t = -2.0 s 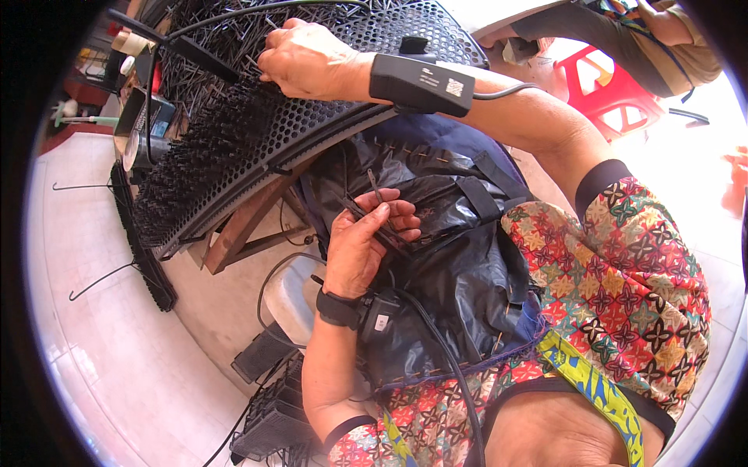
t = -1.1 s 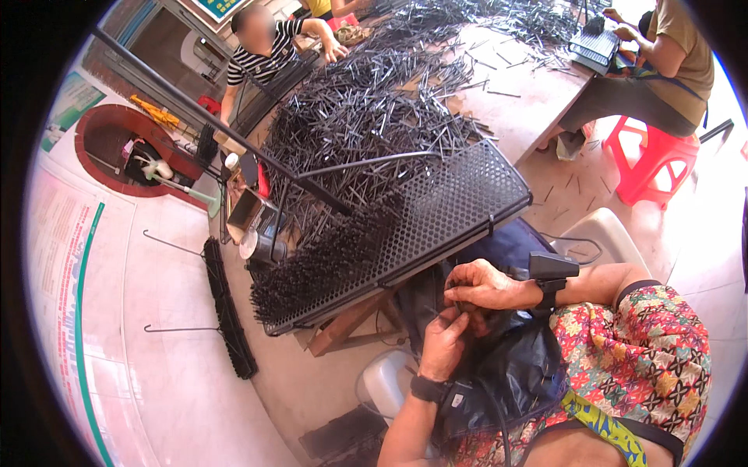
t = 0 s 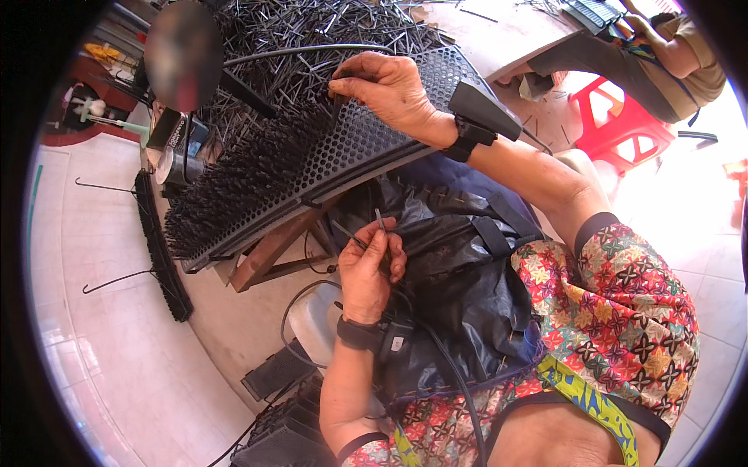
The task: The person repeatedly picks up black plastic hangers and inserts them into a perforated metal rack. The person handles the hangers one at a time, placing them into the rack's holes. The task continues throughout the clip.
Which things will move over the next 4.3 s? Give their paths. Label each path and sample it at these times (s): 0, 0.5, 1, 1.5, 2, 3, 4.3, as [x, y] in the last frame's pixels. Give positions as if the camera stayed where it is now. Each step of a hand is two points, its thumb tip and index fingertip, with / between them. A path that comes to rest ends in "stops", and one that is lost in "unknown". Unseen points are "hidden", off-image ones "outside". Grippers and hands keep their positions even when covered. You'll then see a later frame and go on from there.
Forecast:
small bunch of black plastic sticks: [369, 249] [368, 248] [378, 253] [380, 256] [375, 252] [391, 264] [404, 276]
black plastic stick: [337, 111] [331, 107] [303, 115] hidden hidden hidden hidden
black plastic stick: [383, 236] [383, 235] [381, 233] [390, 239] [316, 126] hidden hidden
black plastic stick: hidden hidden hidden hidden [358, 238] [361, 223] hidden
left hand: [379, 231]/[391, 223] [378, 230]/[388, 222] [378, 232]/[383, 216] [381, 233]/[391, 217] [385, 232]/[394, 218] [397, 237]/[406, 222] [395, 247]/[412, 232]
right hand: [334, 86]/[331, 79] [333, 104]/[336, 100] [316, 120]/[326, 114] [372, 215]/[374, 205] [307, 106]/[306, 95] [341, 195]/[335, 185] [412, 238]/[405, 228]

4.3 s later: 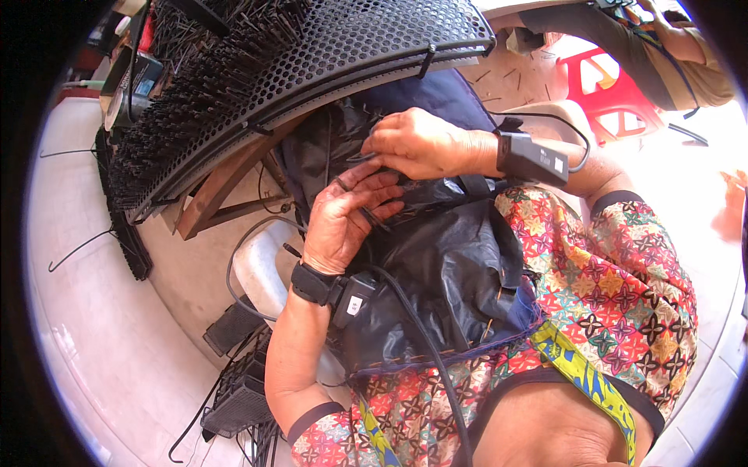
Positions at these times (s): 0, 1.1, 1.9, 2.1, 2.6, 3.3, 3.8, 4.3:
black plastic stick: [365, 156] hidden [284, 38] [290, 43] [265, 48] hidden hidden hidden
left hand: [356, 177]/[378, 162] [302, 162]/[350, 142] [302, 155]/[355, 146] [302, 156]/[355, 146] [309, 157]/[358, 148] [307, 169]/[347, 152] outside outside
right hand: [377, 167]/[369, 155] [349, 193]/[326, 184] [284, 26]/[282, 19] [292, 24]/[288, 19] [266, 45]/[274, 39] outside outside outside

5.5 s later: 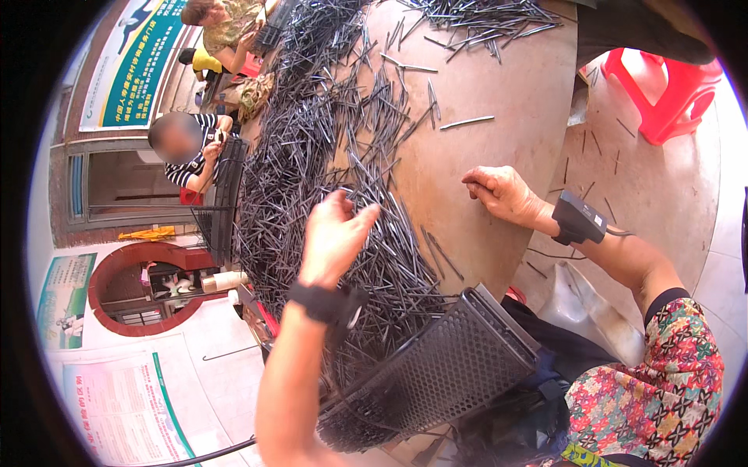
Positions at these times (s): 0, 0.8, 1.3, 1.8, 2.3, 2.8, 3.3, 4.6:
large bundle of black plastic sticks: hidden [377, 220] [377, 214] [373, 209] [301, 237] [298, 269] [313, 267] [441, 423]
left hand: [376, 209]/[347, 199] [398, 236]/[343, 228] [396, 234]/[371, 232] [384, 224]/[366, 222] [326, 235]/[311, 228] [307, 253]/[294, 246] [307, 254]/[313, 251] [450, 421]/[434, 402]
right hand: [474, 190]/[467, 182] [470, 193]/[462, 185] [471, 193]/[462, 184] [473, 181]/[465, 176] [476, 180]/[469, 173] [370, 296]/[337, 256] [360, 282]/[342, 262] [467, 373]/[461, 357]

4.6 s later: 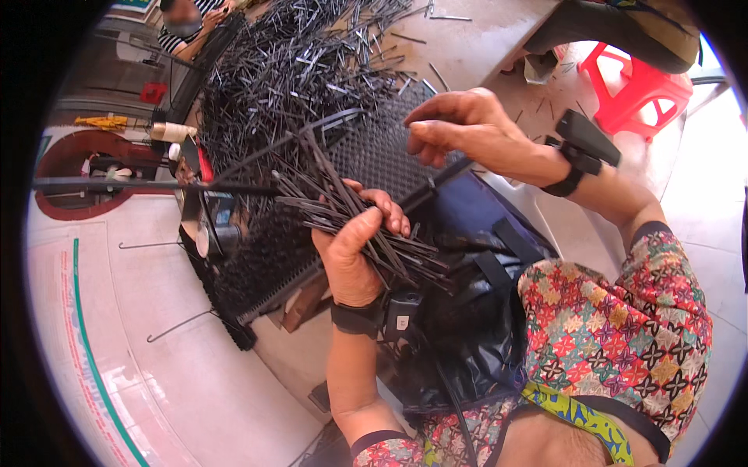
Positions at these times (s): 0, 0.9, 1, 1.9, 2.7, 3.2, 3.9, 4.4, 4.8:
large bundle of black plastic sticks: [356, 224] [395, 275] [392, 281] [385, 281] [388, 283] stops
black plastic stick: hidden [383, 224] [363, 209] [308, 215] hidden hidden hidden hidden hidden
black plastic stick: hidden hidden hidden hidden [369, 247] [305, 208] hidden hidden hidden
black plastic stick: hidden hidden hidden hidden hidden hidden [327, 223] [295, 218] hidden
left hand: [372, 214]/[356, 182] [418, 275]/[401, 249] [410, 277]/[393, 254] [403, 275]/[388, 260] [403, 273]/[390, 259] [402, 271]/[392, 259] stops
right hand: [415, 127]/[406, 129] [377, 186]/[377, 187] [358, 174]/[359, 173] [314, 214]/[316, 203] [354, 226]/[349, 215] [314, 213]/[307, 206] [313, 207]/[310, 197] [301, 222]/[297, 214] [327, 230]/[324, 220]

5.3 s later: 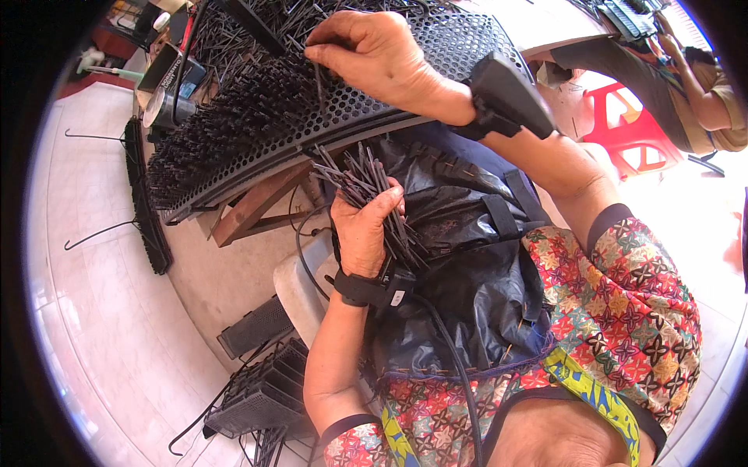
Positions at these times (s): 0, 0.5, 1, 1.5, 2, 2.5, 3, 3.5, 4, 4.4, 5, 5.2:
large bundle of black plastic sticks: [372, 200] [372, 199] [375, 200] [378, 198] [381, 198] [388, 196] [389, 194] stops
black plastic stick: [319, 86] [291, 68] hidden hidden hidden hidden hidden hidden hidden hidden hidden hidden
black plastic stick: hidden hidden [331, 159] [321, 86] hidden hidden hidden hidden hidden hidden hidden hidden
black plastic stick: hidden hidden hidden hidden hidden [352, 159] [314, 67] hidden hidden hidden hidden hidden
black plastic stick: hidden hidden hidden hidden hidden hidden hidden [361, 172] [371, 111] [368, 56] [329, 57] [327, 63]
left hand: [396, 191]/[382, 172] [396, 191]/[383, 170] [403, 192]/[388, 171] [403, 191]/[389, 167] [406, 191]/[392, 166] [416, 194]/[401, 168] [415, 192]/[403, 170] [421, 197]/[409, 172] [422, 197]/[407, 166] [421, 197]/[408, 167] [417, 197]/[403, 166] [417, 196]/[402, 165]
right hand: [307, 59]/[309, 48] [295, 77]/[295, 65] [320, 141]/[325, 124] [319, 54]/[327, 49] [306, 125]/[312, 112] [346, 127]/[336, 119] [314, 59]/[310, 49] [339, 161]/[343, 141] [370, 68]/[367, 74] [375, 35]/[373, 26] [341, 61]/[350, 57] [331, 72]/[346, 61]

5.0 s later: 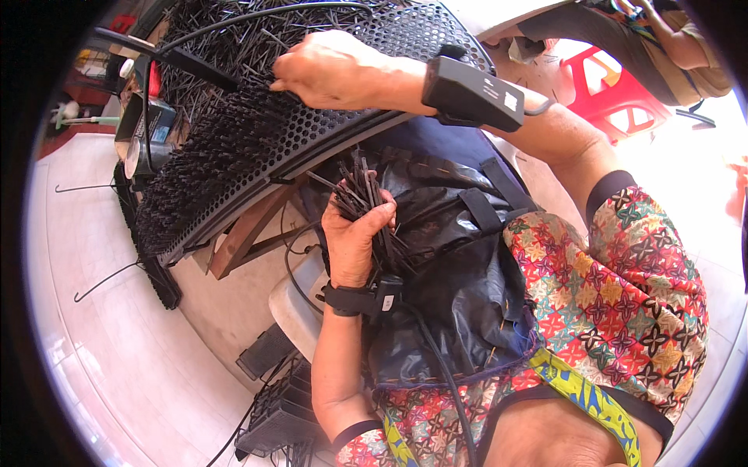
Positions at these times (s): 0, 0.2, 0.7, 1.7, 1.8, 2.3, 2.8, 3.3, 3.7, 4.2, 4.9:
few black plastic sticks: hidden hidden hidden [364, 185] [365, 181] [363, 164] [359, 108] [308, 82] [289, 108] [296, 103] [276, 93]
left hand: [389, 207]/[372, 177] [388, 207]/[371, 176] [386, 210]/[372, 185] [378, 208]/[371, 183] [379, 206]/[373, 184] [379, 198]/[366, 180] [363, 193]/[358, 179] stops
right hand: [288, 88]/[297, 82] [282, 100]/[294, 85] [344, 175]/[350, 155] [352, 163]/[353, 159] [354, 155]/[354, 152] [359, 132]/[355, 128] [372, 64]/[366, 58] [308, 68]/[305, 52] [297, 101]/[286, 93] [310, 94]/[297, 89] [278, 94]/[274, 80]

